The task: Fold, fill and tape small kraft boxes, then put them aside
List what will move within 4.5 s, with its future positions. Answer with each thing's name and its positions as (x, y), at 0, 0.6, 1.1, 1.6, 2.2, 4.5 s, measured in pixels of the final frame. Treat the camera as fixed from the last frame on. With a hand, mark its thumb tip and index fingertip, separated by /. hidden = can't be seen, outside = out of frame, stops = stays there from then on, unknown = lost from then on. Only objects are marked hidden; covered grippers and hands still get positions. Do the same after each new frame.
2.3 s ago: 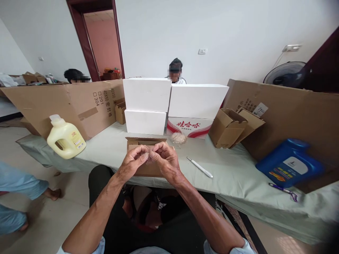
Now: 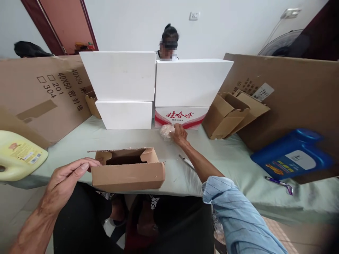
crumpled ball of clear tape: (167, 132) (172, 137) (166, 150) (178, 144) (175, 140) (173, 134)
right hand: (172, 132)/(173, 128) (176, 129)/(173, 128) (148, 167)/(149, 165) (182, 130)/(177, 131) (176, 129)/(178, 133) (140, 172)/(150, 176)

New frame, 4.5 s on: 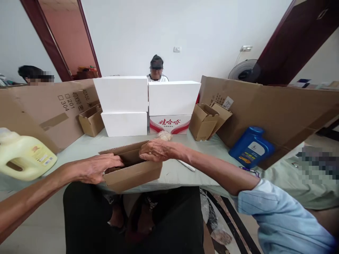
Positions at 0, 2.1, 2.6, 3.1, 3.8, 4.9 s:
small kraft box with tabbed flaps: (131, 167) (173, 152) (206, 136) (201, 127) (197, 125) (194, 124)
left hand: (108, 175)/(124, 168) (120, 156)/(110, 137) unknown
right hand: (140, 157)/(147, 161) (190, 180)/(192, 188) (210, 155)/(206, 157) (195, 139)/(199, 138) (196, 140)/(195, 141) (193, 139)/(196, 145)

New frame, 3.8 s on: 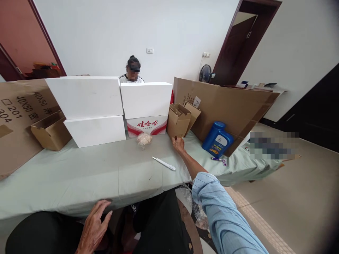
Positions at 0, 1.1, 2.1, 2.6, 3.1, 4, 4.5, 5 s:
small kraft box with taped bottom: (52, 131) (52, 131) (52, 131) (52, 130) (47, 160) (121, 164) (144, 165) (135, 169)
left hand: (109, 210)/(112, 203) (120, 227)/(123, 216) (56, 133)/(38, 122) (56, 138)/(46, 133) (43, 178)/(31, 174) (103, 190)/(98, 185) (120, 182)/(125, 178) (115, 189)/(117, 185)

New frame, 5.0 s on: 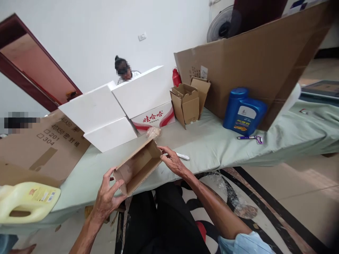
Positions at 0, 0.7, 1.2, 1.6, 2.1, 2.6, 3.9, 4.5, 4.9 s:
small kraft box with taped bottom: (138, 167) (119, 172) (119, 174) (117, 171) (117, 163) (112, 157) (112, 158) (114, 156) (121, 153)
white craft knife: (181, 156) (181, 156) (181, 156) (181, 156) (178, 153) (176, 150) (126, 151) (122, 148) (127, 145)
left hand: (125, 187)/(124, 184) (117, 191)/(109, 187) (93, 175)/(104, 172) (98, 200)/(99, 175) (102, 175)/(96, 166) (101, 169)/(98, 169) (103, 170)/(105, 171) (103, 169)/(105, 169) (109, 168)/(110, 169)
right hand: (162, 157)/(156, 150) (151, 159)/(151, 150) (144, 164)/(146, 159) (142, 155)/(150, 166) (144, 149)/(153, 158) (178, 153)/(182, 155) (127, 147)/(137, 151) (122, 146)/(134, 146) (128, 140)/(140, 140)

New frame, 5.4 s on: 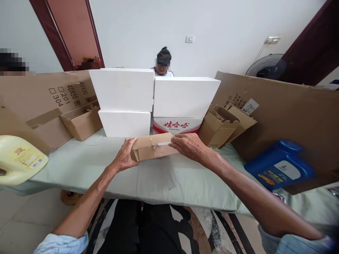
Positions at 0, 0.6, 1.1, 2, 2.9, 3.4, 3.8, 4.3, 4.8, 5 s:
small kraft box with taped bottom: (154, 147) (142, 159) (138, 163) (133, 171) (125, 184) (123, 198) (123, 202) (123, 206) stops
white craft knife: (165, 144) (158, 151) (181, 171) (185, 174) stops
strip of clear tape: hidden hidden hidden hidden hidden (106, 181) (110, 182) (113, 184) stops
left hand: (140, 162)/(138, 137) (123, 177)/(119, 150) (115, 185)/(110, 152) (129, 169)/(131, 167) (136, 201)/(135, 212) (104, 181)/(106, 179) (122, 195)/(123, 195) (126, 193)/(122, 205) (117, 179)/(110, 190) (115, 176)/(109, 186)
right hand: (169, 141)/(177, 147) (160, 148)/(172, 154) (182, 173)/(186, 177) (146, 164)/(149, 167) (145, 167)/(144, 171) (145, 175)/(147, 183) (143, 178)/(146, 188) (144, 178)/(146, 189) (145, 183)/(148, 194) (144, 182)/(147, 193)

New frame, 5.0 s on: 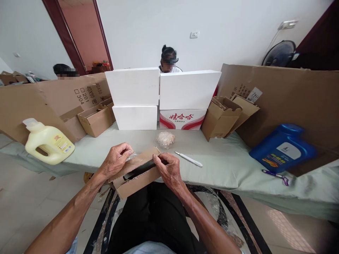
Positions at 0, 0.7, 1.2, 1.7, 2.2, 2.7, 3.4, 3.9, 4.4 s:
small kraft box with taped bottom: (137, 174) (136, 163) (136, 153) (135, 158) (135, 158) (135, 153) (138, 150) (137, 146) (134, 151)
strip of clear tape: (133, 155) (127, 145) (132, 140) (135, 145) (134, 147) (166, 123) hidden hidden hidden
left hand: (133, 150)/(128, 157) (127, 145)/(126, 150) (132, 136)/(132, 138) (136, 140)/(135, 143) (137, 141)/(136, 145) (137, 154)/(134, 144) (135, 154)/(139, 151) (137, 152)/(142, 146) (129, 155)/(134, 149)
right hand: (155, 156)/(157, 165) (150, 138)/(150, 146) (142, 129)/(141, 126) (134, 145)/(134, 136) (136, 145)/(132, 145) (163, 121)/(160, 126) (167, 133)/(165, 136) (167, 138)/(167, 141) (167, 141)/(167, 136)

